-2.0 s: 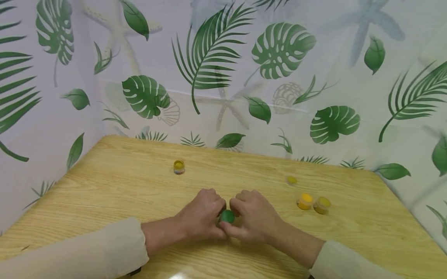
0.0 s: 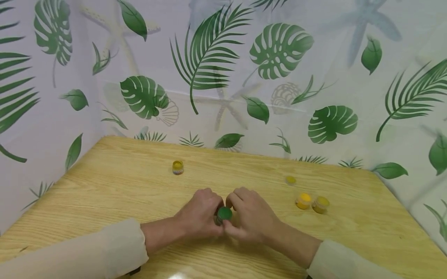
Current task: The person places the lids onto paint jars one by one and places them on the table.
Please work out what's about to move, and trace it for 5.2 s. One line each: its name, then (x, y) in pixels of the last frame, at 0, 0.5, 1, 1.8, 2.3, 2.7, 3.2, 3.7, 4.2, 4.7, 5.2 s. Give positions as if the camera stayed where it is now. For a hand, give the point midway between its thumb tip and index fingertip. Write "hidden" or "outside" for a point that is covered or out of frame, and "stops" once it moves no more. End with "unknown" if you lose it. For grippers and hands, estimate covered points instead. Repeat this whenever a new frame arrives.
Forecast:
green paint jar with lid: (223, 215) (226, 218) (225, 214) (226, 218) (233, 216) (249, 207) (275, 200) (287, 201) stops
left hand: (229, 214) (232, 217) (231, 216) (230, 219) (229, 213) (214, 199) (191, 184) (182, 175) (186, 170) (185, 169) (189, 175)
right hand: (234, 209) (238, 214) (232, 209) (237, 214) (243, 210) (257, 202) (279, 195) (290, 195) (296, 176) (291, 179) (289, 174)

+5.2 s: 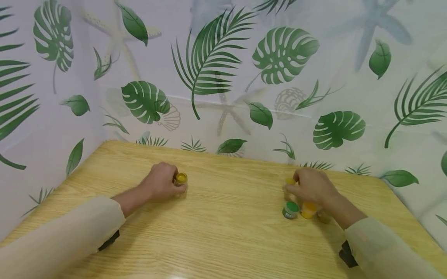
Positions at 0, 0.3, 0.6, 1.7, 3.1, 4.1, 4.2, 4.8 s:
small jar of mustard-yellow paint: (181, 180) (191, 188) (203, 202) (223, 227) (225, 236) (223, 230) (224, 231) (224, 234)
mustard-yellow jar lid: (291, 182) (278, 187) (261, 198) (231, 224) (228, 233) (227, 226) (228, 228) (227, 231)
left hand: (190, 181) (200, 188) (210, 201) (228, 224) (232, 231) (230, 230) (230, 231) (229, 234)
right hand: (293, 180) (283, 185) (266, 196) (239, 218) (236, 227) (237, 224) (235, 224) (235, 228)

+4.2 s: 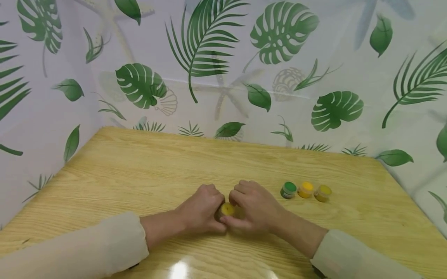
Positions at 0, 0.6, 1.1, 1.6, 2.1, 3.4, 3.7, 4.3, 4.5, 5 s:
right hand: (235, 206) (235, 209) (234, 202) (234, 204) (235, 197) (234, 198) (234, 200) (236, 204) (237, 207) (234, 198)

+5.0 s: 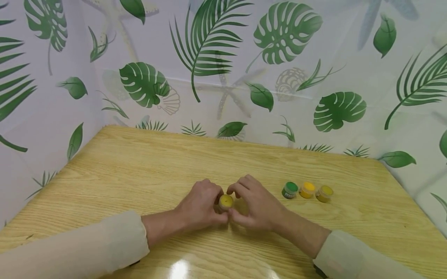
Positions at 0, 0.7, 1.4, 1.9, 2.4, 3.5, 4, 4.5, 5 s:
small jar of mustard-yellow paint: (225, 204) (226, 207) (226, 207) (226, 209) stops
mustard-yellow jar lid: (226, 201) (228, 203) (228, 205) (228, 206) stops
left hand: (232, 204) (231, 207) (231, 209) (232, 208) (234, 211) (233, 209) (233, 211) stops
right hand: (236, 197) (238, 201) (237, 200) (238, 203) stops

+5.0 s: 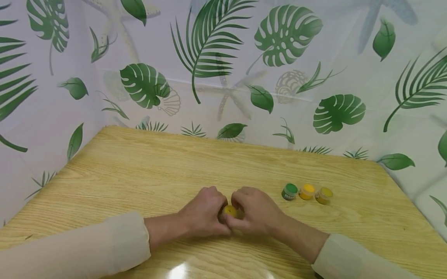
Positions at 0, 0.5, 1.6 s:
left hand: (232, 216) (232, 216) (234, 206)
right hand: (238, 207) (240, 209) (244, 200)

